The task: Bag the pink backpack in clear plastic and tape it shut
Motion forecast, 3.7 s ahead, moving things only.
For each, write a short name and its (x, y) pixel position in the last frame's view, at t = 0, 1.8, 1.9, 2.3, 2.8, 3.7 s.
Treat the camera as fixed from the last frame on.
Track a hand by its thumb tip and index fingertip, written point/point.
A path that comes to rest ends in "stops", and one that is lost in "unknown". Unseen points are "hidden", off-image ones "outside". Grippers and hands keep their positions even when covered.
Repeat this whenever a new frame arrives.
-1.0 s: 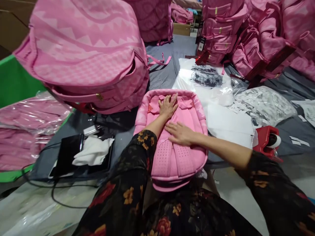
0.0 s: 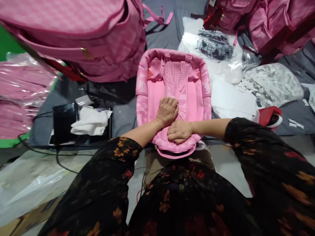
pink backpack: (173, 102) (178, 121) stops
clear plastic bag: (212, 51) hidden (213, 54) (211, 45) (212, 71) (179, 98)
left hand: (177, 104)/(178, 101) (185, 101)/(182, 86) (185, 100)/(182, 86) (185, 98)/(183, 84) (189, 85)/(190, 89) (143, 104)/(148, 92)

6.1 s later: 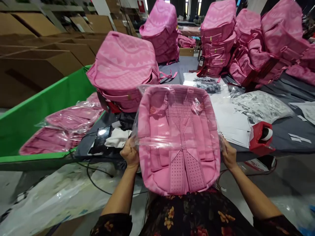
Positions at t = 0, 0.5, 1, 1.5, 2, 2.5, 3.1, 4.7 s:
pink backpack: (178, 139) (180, 148) (179, 136) (176, 114) stops
clear plastic bag: (177, 117) (180, 148) (179, 137) (175, 123) (176, 122) (176, 122) (176, 122) (180, 122)
dark tag with white barcode label: hidden hidden hidden (194, 158) (194, 163) (200, 161) (203, 157) (210, 138)
left hand: (133, 146)/(136, 141) (148, 184)/(149, 188) (165, 160)/(165, 166) (157, 154)/(165, 159) (195, 151)/(191, 154) (200, 161)/(199, 160) (203, 164)/(199, 165) (211, 133)/(208, 142)
right hand: (222, 147)/(218, 138) (217, 171)/(214, 170) (205, 163)/(207, 170) (214, 150)/(216, 159) (197, 151)/(198, 151) (209, 156)/(213, 162) (209, 162)/(209, 163) (225, 148)/(224, 151)

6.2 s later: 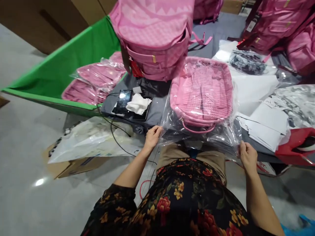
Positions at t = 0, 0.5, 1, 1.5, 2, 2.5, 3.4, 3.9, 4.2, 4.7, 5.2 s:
clear plastic bag: (202, 105) (198, 105) (200, 103) (202, 100) (202, 102) (202, 99) (198, 100) (199, 100) (199, 98) (195, 99) (194, 96)
left hand: (162, 127)/(162, 132) (155, 126)/(151, 120) (152, 125)/(155, 127) (188, 127)/(184, 116) (193, 128)/(188, 127) (193, 116)/(187, 120) (194, 117)/(189, 120) (194, 117)/(189, 120) (194, 116)/(189, 120) (196, 118)/(189, 119) (197, 120)/(190, 119)
right hand: (241, 141)/(239, 150) (244, 146)/(249, 141) (260, 144)/(248, 142) (253, 129)/(244, 130) (255, 131)/(244, 130) (246, 121)/(242, 127) unknown

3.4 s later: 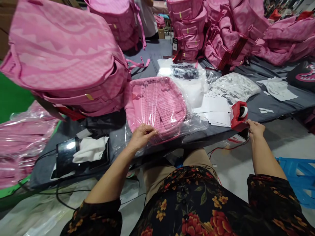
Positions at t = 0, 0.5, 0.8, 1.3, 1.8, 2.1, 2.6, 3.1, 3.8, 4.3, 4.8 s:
strip of clear tape: hidden hidden hidden hidden (245, 129) (242, 131) (217, 131) (166, 123) (174, 113) (169, 129) (171, 123)

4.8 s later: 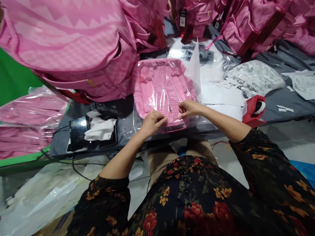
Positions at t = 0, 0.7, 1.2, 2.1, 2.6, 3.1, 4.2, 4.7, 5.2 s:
strip of clear tape: hidden hidden hidden (261, 116) (259, 127) (225, 130) (148, 115) (153, 112) (156, 111)
left hand: (167, 119)/(164, 124) (148, 119)/(148, 121) (149, 120)/(149, 125) (149, 120)/(147, 124) (148, 120)/(145, 124) (148, 120)/(149, 123) (154, 120)/(149, 119) (154, 118)/(151, 121) (158, 119)/(150, 121)
right hand: (176, 122)/(183, 113) (175, 113)/(186, 110) (273, 122)/(270, 127) (259, 115)/(261, 118) (256, 127)/(257, 132) (224, 121)/(230, 128) (152, 118)/(154, 115) (158, 115)/(159, 113) (163, 95)/(162, 94)

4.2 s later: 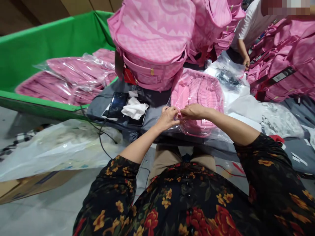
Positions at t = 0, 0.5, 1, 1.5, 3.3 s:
pink backpack: (198, 102) (198, 102) (198, 102) (200, 102) outside
clear plastic bag: (198, 106) (199, 106) (199, 106) (201, 106) outside
left hand: (182, 121)/(178, 118) (182, 118)/(178, 120) (184, 121)/(177, 120) (187, 120)/(177, 120) (111, 75)/(117, 72)
right hand: (182, 118)/(183, 116) (186, 118)/(187, 116) (198, 103)/(196, 102) (192, 119)/(192, 113) (172, 5)/(185, 12)

